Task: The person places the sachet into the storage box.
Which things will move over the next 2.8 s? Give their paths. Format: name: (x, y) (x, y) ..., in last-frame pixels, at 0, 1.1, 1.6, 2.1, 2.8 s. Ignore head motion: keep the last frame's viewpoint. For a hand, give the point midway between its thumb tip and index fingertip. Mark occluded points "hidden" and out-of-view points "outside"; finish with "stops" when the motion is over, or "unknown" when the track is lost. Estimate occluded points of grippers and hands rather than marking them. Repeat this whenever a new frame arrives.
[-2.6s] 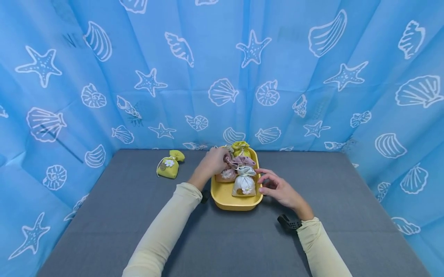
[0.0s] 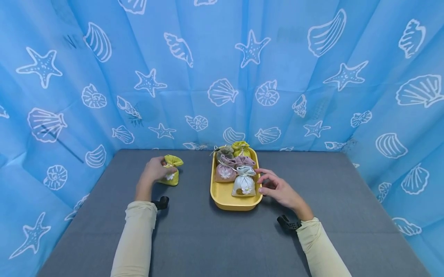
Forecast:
yellow-green sachet with a white flower: (171, 173) (184, 157) (202, 160) (225, 168) (227, 184)
left hand: (176, 166) (186, 150) (206, 155) (229, 162) (234, 177)

